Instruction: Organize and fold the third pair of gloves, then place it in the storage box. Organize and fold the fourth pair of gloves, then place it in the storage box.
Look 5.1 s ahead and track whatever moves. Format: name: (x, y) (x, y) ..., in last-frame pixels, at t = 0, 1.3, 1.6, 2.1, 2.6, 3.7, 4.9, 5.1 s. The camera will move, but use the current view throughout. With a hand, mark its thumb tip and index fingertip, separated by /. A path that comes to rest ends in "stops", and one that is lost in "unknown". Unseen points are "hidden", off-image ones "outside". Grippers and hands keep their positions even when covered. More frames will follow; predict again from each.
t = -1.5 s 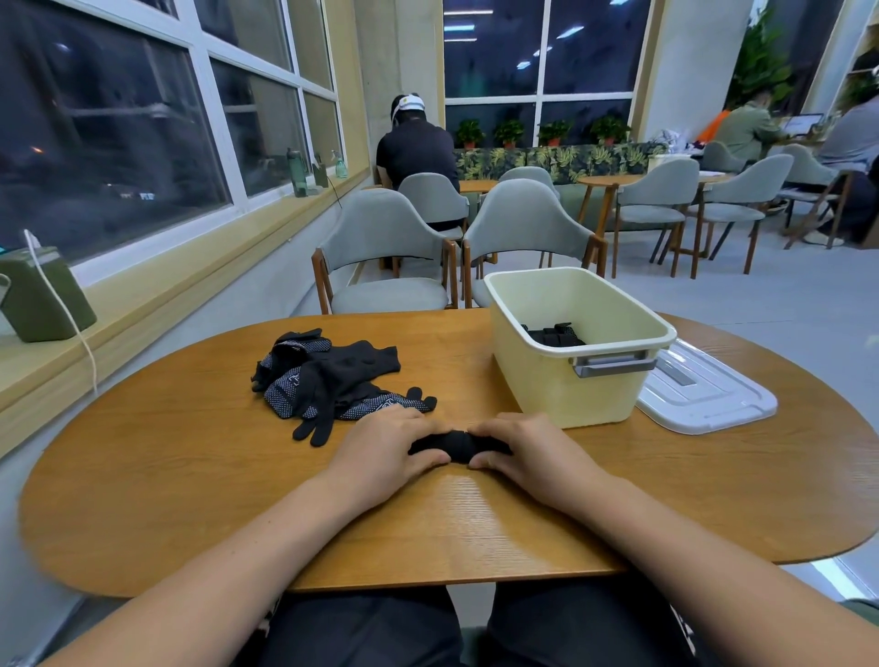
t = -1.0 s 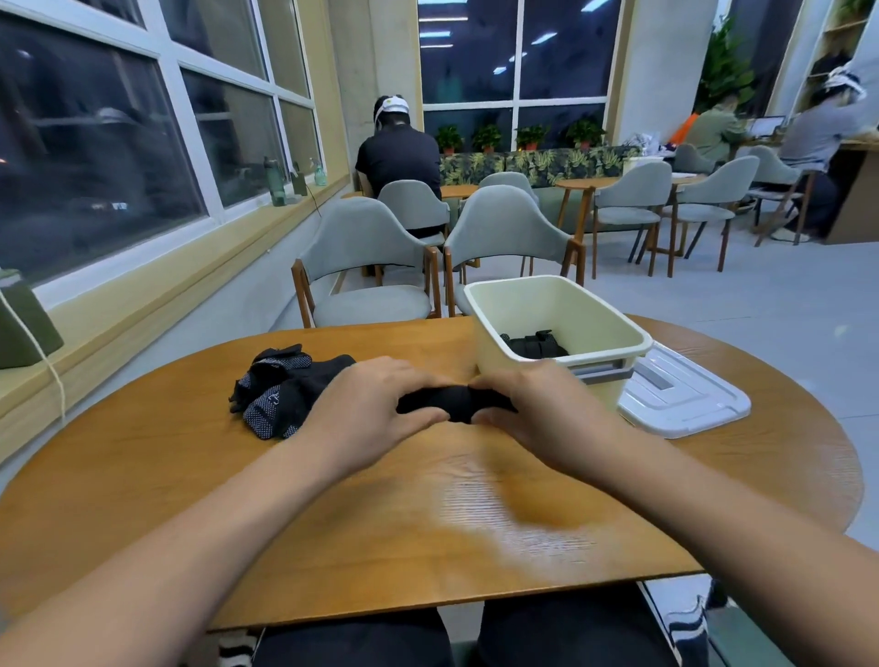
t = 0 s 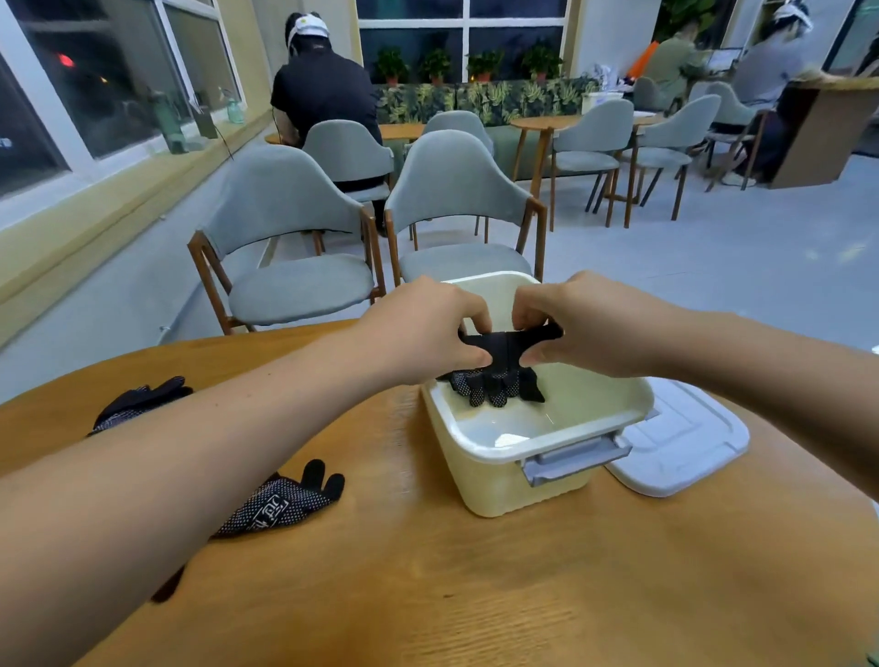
rolled pair of black gloves: (504, 348) (504, 381) (500, 382) (497, 405) stops
black glove with white grip dots: (268, 506) (268, 506) (268, 506) (268, 506) (268, 506) (264, 510) (315, 550) (333, 562)
left hand: (490, 350)/(487, 327) (495, 408)/(495, 375) (501, 376)/(479, 361) (411, 326)/(401, 324) (292, 452)/(290, 450) (265, 486)/(267, 487) (259, 548)/(261, 546) (276, 590)/(279, 560)
right hand: (522, 355)/(518, 327) (538, 377)/(547, 392) (525, 352)/(517, 360) (433, 333)/(429, 339) (332, 493)/(324, 465) (363, 596)/(362, 580) (341, 600)/(323, 551) (357, 569)/(346, 541)

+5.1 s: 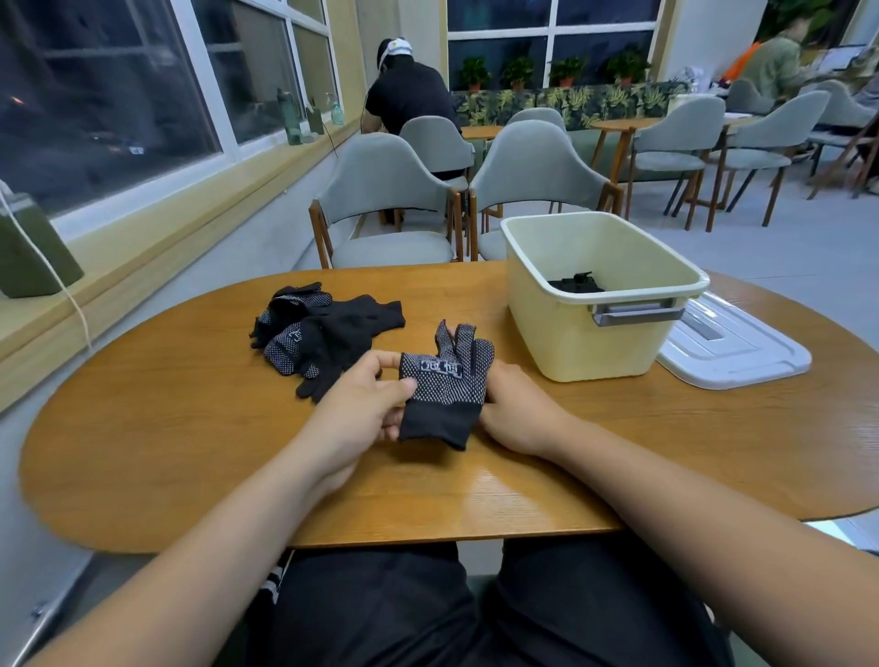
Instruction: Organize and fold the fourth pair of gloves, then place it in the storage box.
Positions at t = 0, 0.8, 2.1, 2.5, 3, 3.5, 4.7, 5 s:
black glove with white grip dots: (444, 384) (437, 439) (437, 448) stops
black glove with white grip dots: (331, 347) (331, 347) (331, 347) (331, 347) (331, 347) (342, 350) (343, 302) (378, 311)
left hand: (411, 380)/(412, 367) (429, 454)/(411, 386) (422, 394)/(423, 377) (411, 378)/(407, 367) (354, 314)/(356, 314) (367, 332)/(367, 307) (344, 251)/(337, 242) (368, 251)/(385, 235)
right hand: (458, 397)/(450, 382) (498, 370)/(471, 330) (452, 474)/(457, 430) stops

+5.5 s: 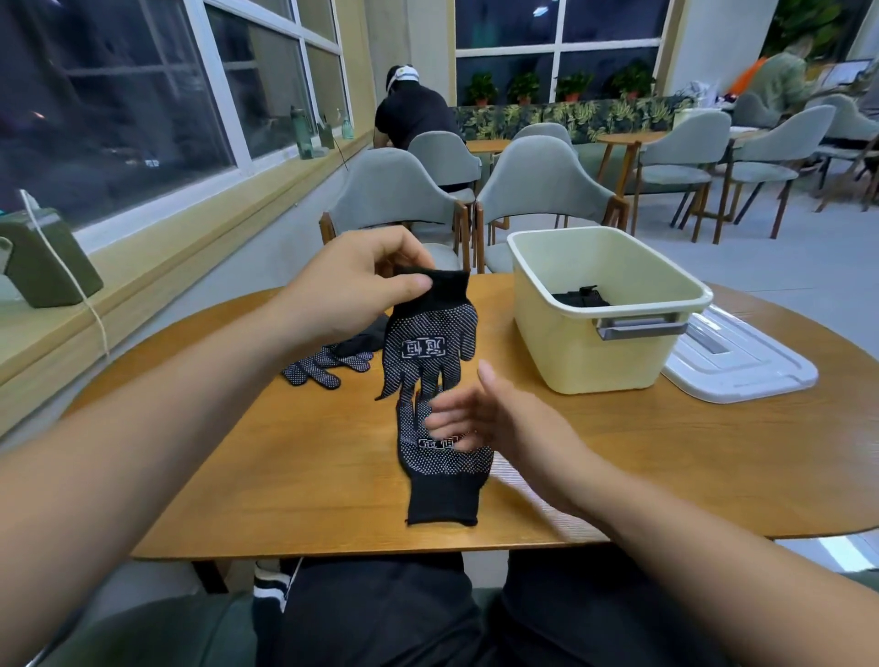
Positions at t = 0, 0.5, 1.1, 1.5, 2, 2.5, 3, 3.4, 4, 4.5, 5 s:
black glove with white grip dots: (444, 455) (444, 455) (444, 455) (444, 455) (444, 455) (444, 455) (444, 455) (444, 455) (405, 488) (418, 475) (432, 474)
black glove with white grip dots: (427, 340) (456, 353) (446, 403) (449, 433) (452, 449) (445, 454) (434, 464) (417, 471) (417, 475) (420, 474) (434, 477)
left hand: (423, 283)/(427, 276) (440, 348)/(447, 342) (439, 464)/(447, 457) (446, 504)/(454, 492) (422, 424)/(427, 429) (412, 452)/(405, 445) (411, 484)/(406, 467) (414, 485)/(409, 466) (404, 477)/(401, 456) (402, 470)/(400, 460) (423, 540)/(428, 514)
right hand: (476, 365)/(435, 411) (497, 302)/(419, 351) (480, 315)/(429, 375) (477, 319)/(449, 359) (469, 389)/(463, 368) (450, 516)/(452, 493) (438, 508)/(447, 487) (437, 492)/(443, 487) (428, 493)/(433, 495) (419, 514)/(413, 506) (465, 533)/(474, 510)

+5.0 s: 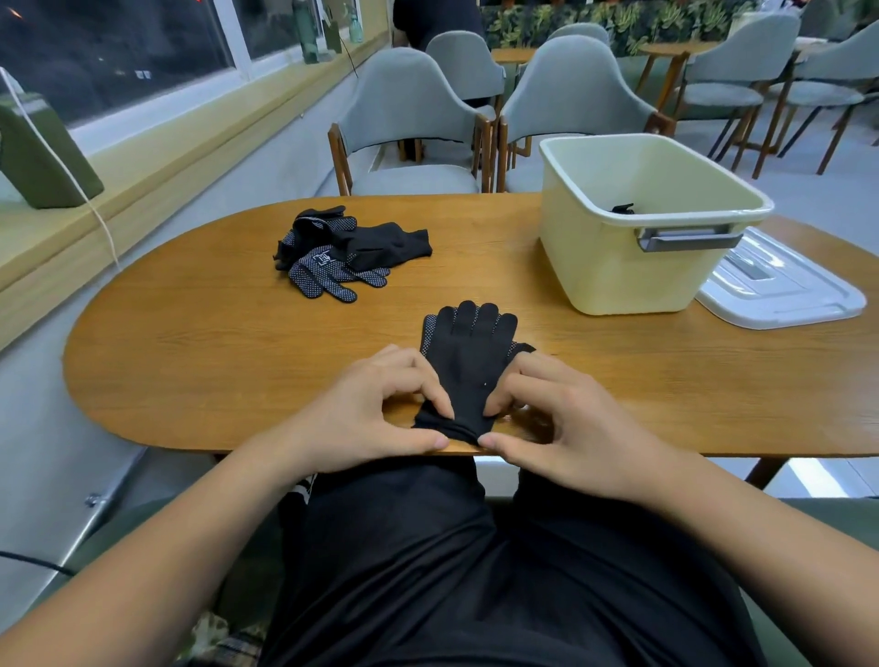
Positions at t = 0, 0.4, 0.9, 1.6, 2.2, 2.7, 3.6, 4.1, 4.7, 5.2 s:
black glove with white grip dots: (468, 367) (466, 355) (459, 356) (457, 358) stops
left hand: (444, 443)/(450, 418) (453, 420)/(455, 416) (416, 332)/(423, 336) (434, 310)/(426, 309) (409, 297)/(409, 300) (413, 288)/(409, 290) (421, 361)/(403, 361) (416, 320)/(401, 317) (445, 302)/(438, 300) (431, 297)/(428, 301)
right hand: (487, 437)/(496, 417) (497, 416)/(496, 414) (479, 380)/(487, 384) (458, 403)/(460, 401) (446, 418)/(461, 405) (451, 412)/(457, 404) (448, 408)/(455, 405) (450, 418)/(455, 411) (450, 417)/(453, 410) (454, 402)/(458, 403)

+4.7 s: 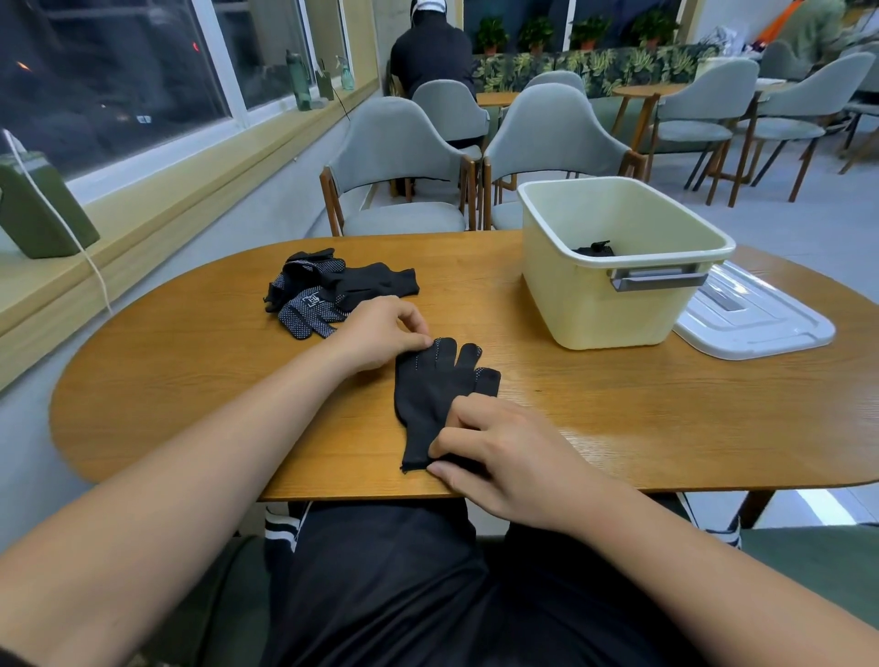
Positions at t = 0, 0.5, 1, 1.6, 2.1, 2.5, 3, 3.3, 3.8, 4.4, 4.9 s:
left hand: (432, 341)/(424, 339) (418, 336)/(415, 340) (450, 339)/(447, 334) (433, 334)/(430, 338) (459, 328)/(459, 327) (470, 339)/(462, 338) (496, 367)/(492, 360) (490, 359)/(483, 358) (493, 363)/(485, 361) (494, 361)/(487, 360) (486, 360)/(479, 359)

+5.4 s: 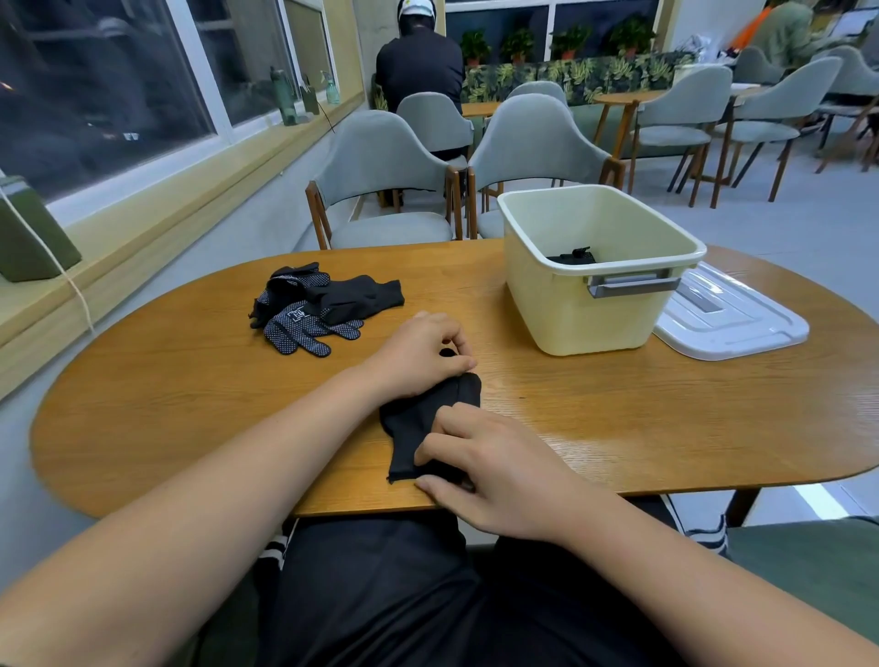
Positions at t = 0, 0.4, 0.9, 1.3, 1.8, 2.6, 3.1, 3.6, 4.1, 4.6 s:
left hand: (473, 362)/(465, 361) (419, 391)/(418, 389) (410, 486)/(412, 460) (403, 458)/(403, 454) (408, 456)/(411, 434) (398, 442)/(402, 442) (407, 454)/(417, 438) (398, 441)/(408, 438) (396, 436)/(407, 432) (392, 432)/(402, 432)
right hand: (420, 476)/(423, 459) (429, 462)/(432, 450) (438, 483)/(438, 451) (435, 476)/(439, 444) (443, 442)/(443, 434) (450, 438)/(454, 437) (440, 455)/(444, 436) (444, 436)/(445, 436) (428, 444)/(444, 436) (432, 436)/(438, 427)

